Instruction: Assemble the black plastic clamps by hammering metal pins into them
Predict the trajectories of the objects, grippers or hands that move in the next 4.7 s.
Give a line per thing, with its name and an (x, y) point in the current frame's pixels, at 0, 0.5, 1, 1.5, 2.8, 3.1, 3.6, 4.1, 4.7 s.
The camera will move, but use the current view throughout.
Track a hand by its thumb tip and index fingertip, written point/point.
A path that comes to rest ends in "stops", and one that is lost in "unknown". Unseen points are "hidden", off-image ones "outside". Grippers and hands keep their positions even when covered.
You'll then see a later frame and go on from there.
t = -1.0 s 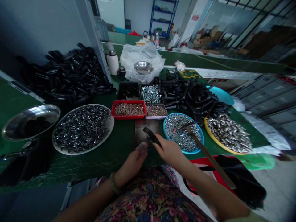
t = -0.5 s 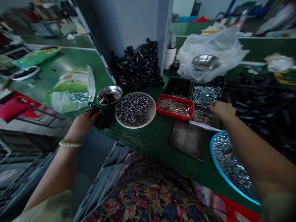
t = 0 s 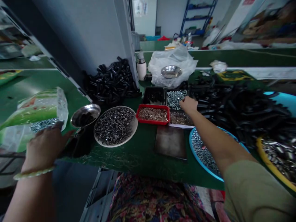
silver bolt: hidden (192, 132) (184, 129) (172, 146) (172, 149) (209, 164) (218, 167) (197, 159) (190, 151)
small black plastic fitting: hidden hidden (178, 125) (171, 148) hidden hidden (223, 170) (209, 164) (193, 155)
left hand: (84, 119)/(77, 116) (156, 98)/(156, 98) (178, 123)/(179, 120) (172, 149)/(173, 144) (173, 153)/(169, 141) (201, 146)/(200, 140) (208, 144)/(208, 145) (199, 156)/(196, 150) (187, 142)/(189, 133)
right hand: (182, 101)/(184, 100) (191, 133)/(188, 131) (184, 130)/(183, 128) (174, 141)/(173, 142) (179, 163)/(170, 156) (214, 171)/(208, 160) (223, 172)/(219, 163) (204, 171)/(196, 162) (197, 157)/(191, 151)

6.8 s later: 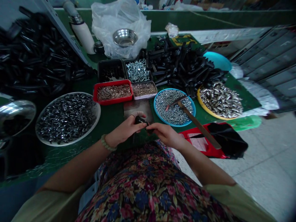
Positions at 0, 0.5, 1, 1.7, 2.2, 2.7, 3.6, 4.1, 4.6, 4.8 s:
wooden-handled hammer: (197, 123) (197, 123) (197, 123) (197, 123) (197, 123) (197, 123) (173, 121) (194, 119) stops
black plastic clamp lever: (140, 121) (141, 124) (130, 115) (137, 117) (138, 116) (138, 115) (138, 116) (133, 102) (136, 104) (136, 108)
small black plastic fitting: (150, 123) (151, 130) hidden hidden hidden hidden hidden hidden hidden hidden
shiny metal cylinder: hidden hidden hidden hidden hidden hidden hidden hidden (216, 91) (202, 87)
left hand: (147, 124)/(146, 117) (147, 128)/(145, 115) (138, 121)/(135, 103) (137, 121)/(140, 111) (139, 120)/(136, 109) (139, 120)/(136, 108) (139, 120)/(141, 110) (133, 95)/(133, 92) (142, 102)/(129, 93) (140, 101)/(131, 96)
right hand: (152, 132)/(147, 127) (151, 130)/(150, 122) (133, 102)/(135, 102) (126, 89)/(122, 89) (141, 108)/(140, 109) (160, 108)/(161, 101) (162, 110)/(161, 104) (213, 92)/(210, 91) (212, 89)/(214, 87) (199, 91)/(201, 86)

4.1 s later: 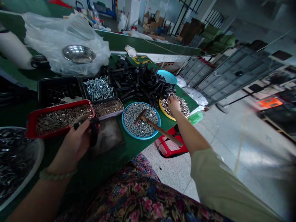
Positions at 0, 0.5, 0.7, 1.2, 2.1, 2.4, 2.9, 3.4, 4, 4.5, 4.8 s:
black plastic clamp lever: (92, 128) (98, 128) (100, 133) (97, 133) (94, 136) (94, 137) (93, 131) (100, 136) (96, 138) (103, 150) (101, 149)
black plastic hooked clamp body: hidden hidden hidden hidden hidden hidden hidden hidden (145, 89) (122, 144) (129, 150)
shiny metal cylinder: hidden (170, 101) (160, 100) (103, 131) (99, 133) (100, 133) (99, 128) (92, 127) (84, 125) (101, 135) (103, 136)
left hand: (89, 120)/(90, 115) (102, 126)/(85, 117) (100, 125)/(89, 120) (103, 136)/(85, 120) (101, 137)/(86, 119) (103, 138)/(92, 121) (98, 135)/(90, 119) (104, 134)/(105, 127) (87, 128)/(87, 128) (100, 139)/(100, 136) (101, 144)/(102, 138)
right hand: (168, 102)/(167, 101) (167, 100)/(168, 98) (157, 104)/(158, 99) (100, 129)/(106, 128) (98, 136)/(94, 132) (100, 135)/(97, 132) (100, 129)/(99, 126) (100, 129)/(93, 129) (143, 91)/(143, 86) (105, 129)/(111, 138) (100, 134)/(110, 142)

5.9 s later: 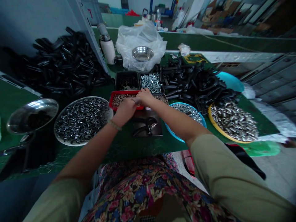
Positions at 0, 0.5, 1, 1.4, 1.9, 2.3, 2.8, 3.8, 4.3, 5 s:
wooden-handled hammer: (207, 138) (207, 138) (207, 138) (207, 138) (207, 138) (207, 138) (203, 143) (203, 144) hidden hidden
black plastic clamp lever: (141, 130) (141, 130) (141, 130) (141, 130) (147, 130) (147, 130) (148, 131) (148, 130) (144, 124) (143, 126)
black plastic hooked clamp body: (146, 121) (146, 121) (146, 121) (148, 120) (150, 120) (150, 121) (149, 121) (147, 119) (152, 128) (151, 129)
shiny metal cylinder: (153, 125) (153, 125) (153, 125) (155, 124) (154, 125) (154, 125) (154, 124) (154, 124) (150, 119) (150, 119)
left hand: (138, 107)/(142, 104) (134, 98)/(137, 96) (135, 94)/(137, 90) (147, 116)/(143, 106) (147, 122)/(148, 111) (146, 122)/(151, 113) (151, 125)/(154, 123) (146, 130)/(151, 123) (145, 120)/(141, 122) (154, 96)/(155, 96)
right hand: (138, 98)/(138, 100) (158, 118)/(156, 118) (156, 124)/(156, 125) (157, 120)/(157, 122) (157, 122)/(159, 122) (168, 122)/(169, 117) (183, 124)/(182, 119) (190, 126)/(191, 119) (161, 100)/(162, 99) (160, 100)/(159, 99)

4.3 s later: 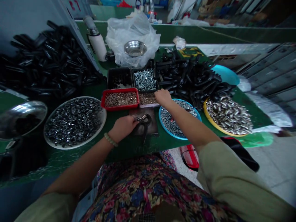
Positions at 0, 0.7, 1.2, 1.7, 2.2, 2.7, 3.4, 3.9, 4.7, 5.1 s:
wooden-handled hammer: hidden hidden hidden (199, 139) (199, 139) (199, 139) (199, 139) (191, 136) (166, 129) (160, 141)
left hand: (138, 119)/(135, 120) (147, 93)/(148, 93) (140, 116)/(141, 116) (141, 121)/(140, 122) (141, 126)/(141, 124) (142, 128)/(143, 125) (141, 129)/(143, 125) (141, 129)/(142, 126) (141, 129)/(143, 125) (140, 99)/(140, 99)
right hand: (155, 96)/(156, 96) (154, 97)/(153, 96) (154, 96)/(152, 96) (147, 113)/(146, 114) (146, 115)/(146, 116) (147, 113)/(146, 114) (150, 117)/(147, 112) (179, 124)/(178, 116) (156, 120)/(153, 112) (154, 128)/(150, 120)

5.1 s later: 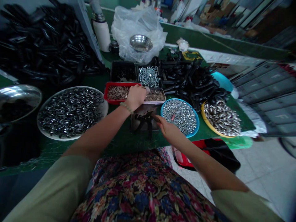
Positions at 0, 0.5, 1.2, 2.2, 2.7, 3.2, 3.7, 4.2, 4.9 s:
wooden-handled hammer: (170, 136) (185, 132) (182, 134) (180, 136) (181, 134) (195, 136) stops
black plastic clamp lever: (140, 122) (140, 122) (140, 122) (142, 122) (140, 122) (140, 122) (144, 123) (151, 121) (34, 131)
black plastic hooked clamp body: (150, 125) (150, 125) (150, 125) (152, 125) (150, 125) (150, 125) (154, 120) (162, 123) (60, 128)
shiny metal cylinder: (148, 113) (149, 113) hidden (148, 113) (147, 114) (147, 114) (148, 112) (157, 107) (33, 103)
small black cap: hidden hidden hidden hidden hidden hidden (98, 92) (144, 113) hidden
left hand: (147, 94)/(146, 95) (152, 90)/(152, 89) (149, 114)/(151, 113) (142, 130)/(144, 119) (120, 124)/(122, 119) (44, 87)/(35, 92) (92, 93)/(94, 89) (142, 118)/(144, 115) (27, 141)/(48, 128)
right hand: (160, 124)/(156, 116) (175, 121)/(172, 112) (172, 123)/(170, 117) (165, 127)/(162, 116) (169, 128)/(165, 119) unknown

